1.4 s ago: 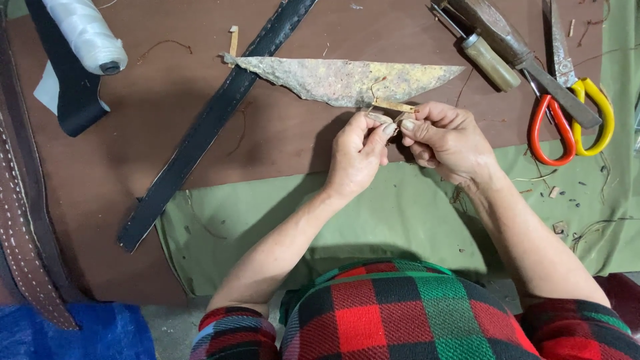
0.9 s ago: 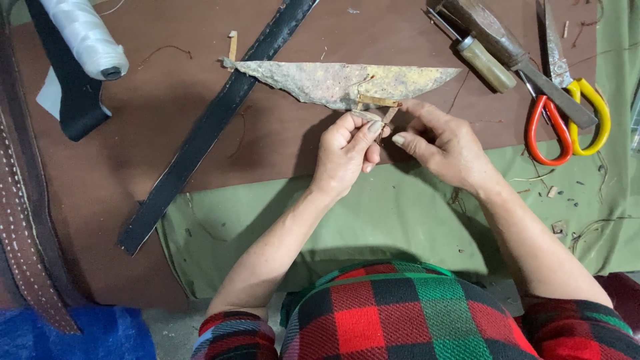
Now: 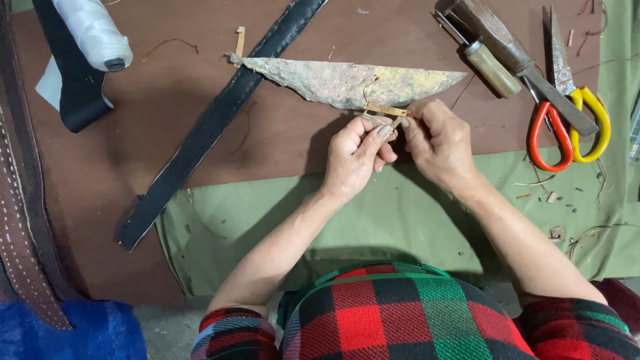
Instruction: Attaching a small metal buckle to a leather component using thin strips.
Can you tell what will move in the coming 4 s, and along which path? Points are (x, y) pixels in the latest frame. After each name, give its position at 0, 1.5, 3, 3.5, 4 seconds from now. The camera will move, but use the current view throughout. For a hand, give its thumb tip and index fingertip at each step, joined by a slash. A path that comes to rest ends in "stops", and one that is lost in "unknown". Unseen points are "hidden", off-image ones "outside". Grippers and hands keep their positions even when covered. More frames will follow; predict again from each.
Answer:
mottled grey leather piece with thin tan strips: (348, 83) (344, 85) (316, 76) stops
left hand: (384, 128)/(388, 130) (379, 124)/(383, 119) (373, 66)/(376, 70) (372, 66)/(375, 66) (372, 66)/(377, 73)
right hand: (405, 117)/(407, 118) (396, 133)/(393, 129) (396, 79)/(388, 80) (391, 77)/(386, 79) (396, 72)/(396, 71)

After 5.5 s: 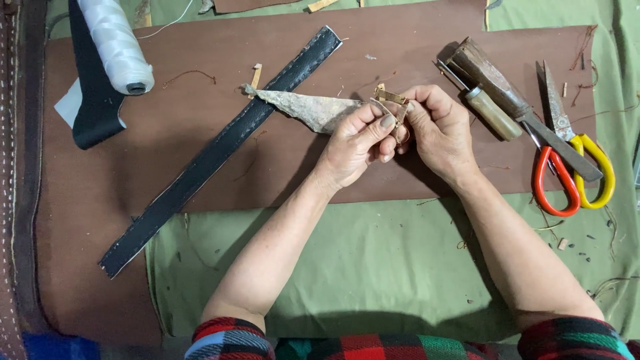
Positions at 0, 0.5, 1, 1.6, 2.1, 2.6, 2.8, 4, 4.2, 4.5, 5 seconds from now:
left hand: (392, 116)/(400, 110) (388, 113)/(392, 113) (385, 111)/(392, 107) (384, 110)/(390, 106) (384, 110)/(390, 105) (386, 109)/(390, 104) (387, 114)/(391, 102) (383, 110)/(389, 110) (371, 106)/(378, 105) (374, 106)/(381, 103) (376, 108)/(382, 101)
right hand: (409, 101)/(400, 102) (433, 90)/(425, 95) (420, 101)/(409, 110) (415, 103)/(411, 102) (415, 104)/(410, 104) (398, 117)/(401, 109) (396, 114)/(396, 111) (403, 118)/(400, 125) (406, 119)/(402, 127) (408, 112)/(404, 115) (403, 117)/(401, 115)

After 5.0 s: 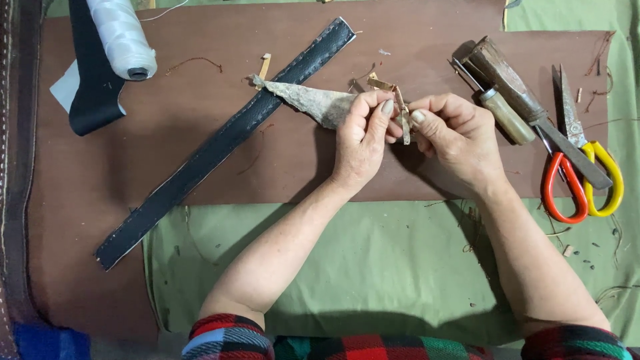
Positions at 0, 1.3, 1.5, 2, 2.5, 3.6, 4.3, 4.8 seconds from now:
mottled grey leather piece with thin tan strips: (335, 108) (338, 110) (338, 109) (337, 109) (334, 110) (326, 106) (328, 107) (349, 114)
left hand: (386, 104)/(392, 97) (410, 122)/(399, 96) (408, 122)/(400, 96) (396, 122)/(406, 96) (395, 119)/(410, 97) (378, 98)/(396, 89) (388, 105)/(392, 99) (428, 173)/(426, 171)
right hand: (414, 114)/(410, 112) (417, 106)/(416, 111) (415, 107)/(413, 109) (412, 111)/(413, 111) (418, 111)/(416, 111) (422, 110)/(424, 112) (423, 107)/(424, 112) (429, 101)/(428, 106)

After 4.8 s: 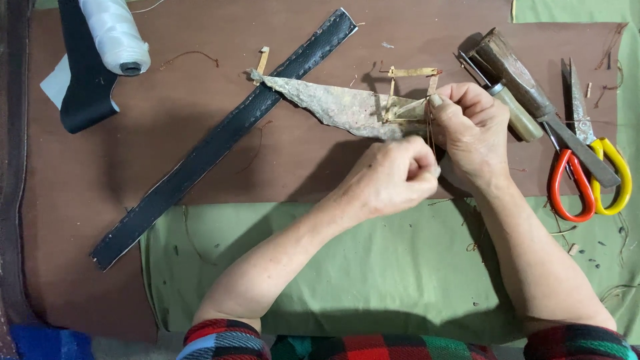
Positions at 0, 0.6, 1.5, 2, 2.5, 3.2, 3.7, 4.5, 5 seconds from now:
mottled grey leather piece with thin tan strips: (350, 110) (357, 116) (335, 99) stops
long thin brown thread: (431, 140) (440, 160) (407, 202) stops
left hand: (432, 171)/(430, 170) outside (412, 96)/(421, 84) (418, 90)/(421, 83) (413, 90)/(417, 83) (418, 95)/(421, 91) (423, 109)/(430, 93) (413, 102)/(422, 90) (411, 101)/(420, 90)
right hand: (434, 96)/(432, 102) (446, 90)/(446, 102) (438, 90)/(437, 91) (436, 93)/(434, 92) (443, 114)/(445, 99) (438, 101)/(436, 105) (435, 104)/(439, 103) (428, 105)/(433, 103) (442, 126)/(439, 118)

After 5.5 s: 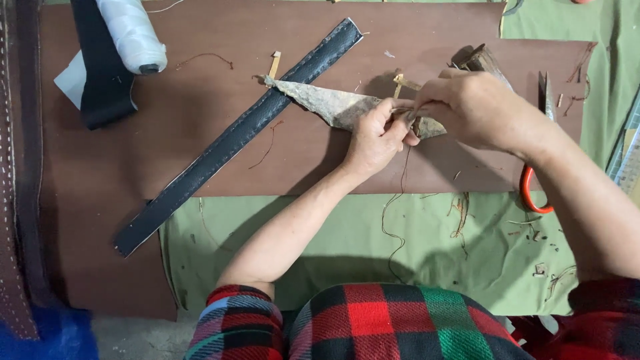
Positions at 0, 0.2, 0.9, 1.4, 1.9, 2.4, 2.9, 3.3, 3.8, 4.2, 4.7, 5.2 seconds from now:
left hand: (406, 114)/(415, 110) (402, 120)/(413, 109) (405, 106)/(409, 97) (406, 104)/(408, 92) (405, 106)/(408, 95) (405, 107)/(409, 97) stops
right hand: (425, 106)/(418, 109) (424, 99)/(419, 106) (431, 124)/(436, 118) (405, 139)/(420, 103) (422, 126)/(426, 106) (428, 112)/(425, 104) (420, 120)/(424, 112) (421, 115)/(423, 105) (424, 110)/(429, 102) (427, 101)/(436, 100) (425, 105)/(442, 102) (424, 103)/(435, 94)

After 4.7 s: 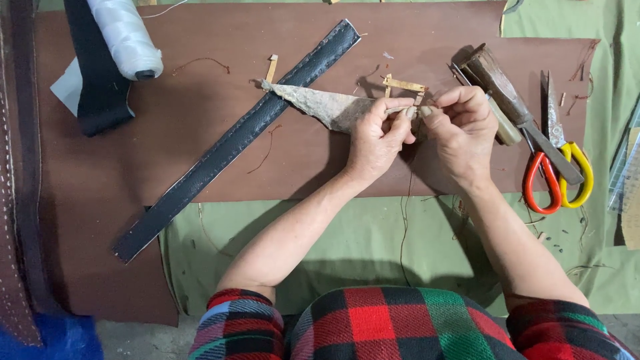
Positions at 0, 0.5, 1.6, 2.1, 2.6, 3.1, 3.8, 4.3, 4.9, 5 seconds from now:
left hand: (407, 111)/(411, 100) (407, 111)/(412, 100) (407, 113)/(411, 103) (405, 110)/(410, 98) (407, 116)/(412, 102) (402, 111)/(410, 104) (400, 108)/(400, 96) (402, 107)/(406, 107) (391, 100)/(397, 100) (391, 100)/(396, 100)
right hand: (425, 107)/(442, 103) (424, 105)/(435, 95) (428, 111)/(425, 107) (421, 112)/(418, 115) (425, 106)/(422, 112) (421, 110)/(420, 116) (424, 110)/(422, 116) (426, 110)/(426, 118) (424, 118)/(423, 125) (424, 119)/(422, 127)

